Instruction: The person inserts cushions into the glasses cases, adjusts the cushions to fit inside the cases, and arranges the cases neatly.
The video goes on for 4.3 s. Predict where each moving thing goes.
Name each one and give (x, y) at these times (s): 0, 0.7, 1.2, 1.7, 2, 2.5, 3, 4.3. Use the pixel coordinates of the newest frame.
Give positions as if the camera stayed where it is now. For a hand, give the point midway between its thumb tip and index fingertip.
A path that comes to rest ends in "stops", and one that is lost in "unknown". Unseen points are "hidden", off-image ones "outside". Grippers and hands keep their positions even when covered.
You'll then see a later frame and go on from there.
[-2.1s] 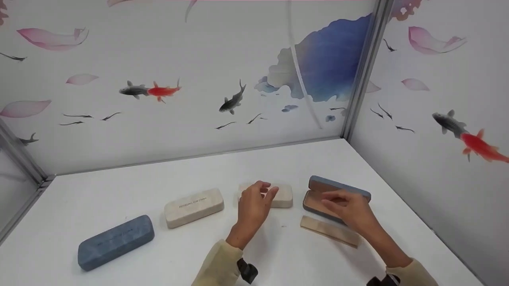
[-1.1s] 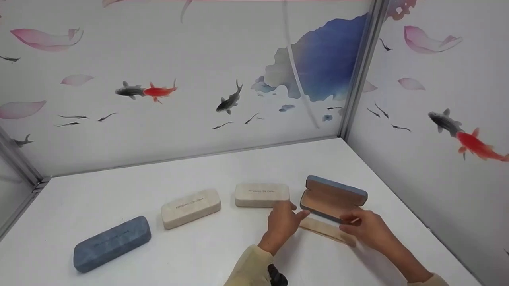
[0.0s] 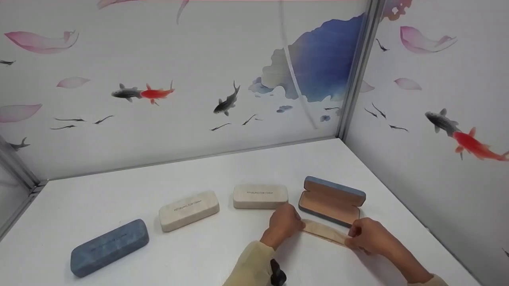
beige folded cloth cushion: (325, 232) (325, 228) (326, 213) (328, 209) stops
left hand: (304, 226) (304, 214) (306, 204) (306, 197) stops
right hand: (351, 241) (349, 233) (348, 220) (351, 216) (352, 216) stops

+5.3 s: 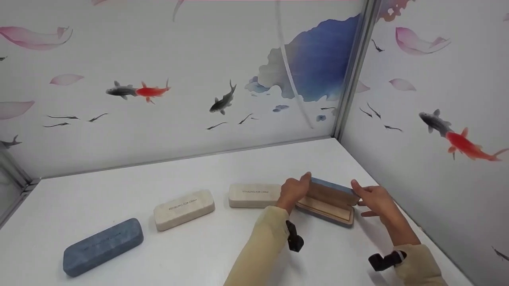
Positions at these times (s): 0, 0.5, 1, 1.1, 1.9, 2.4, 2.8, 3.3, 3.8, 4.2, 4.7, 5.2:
left hand: (305, 178) (310, 178) (310, 181) (310, 181) (308, 186) (307, 188) (306, 190) (305, 193) (305, 195) (305, 197) (307, 201) unknown
right hand: (359, 187) (355, 189) (353, 195) (352, 197) (349, 201) (347, 205) (346, 206) (346, 208) (346, 208) (346, 209) (345, 213) unknown

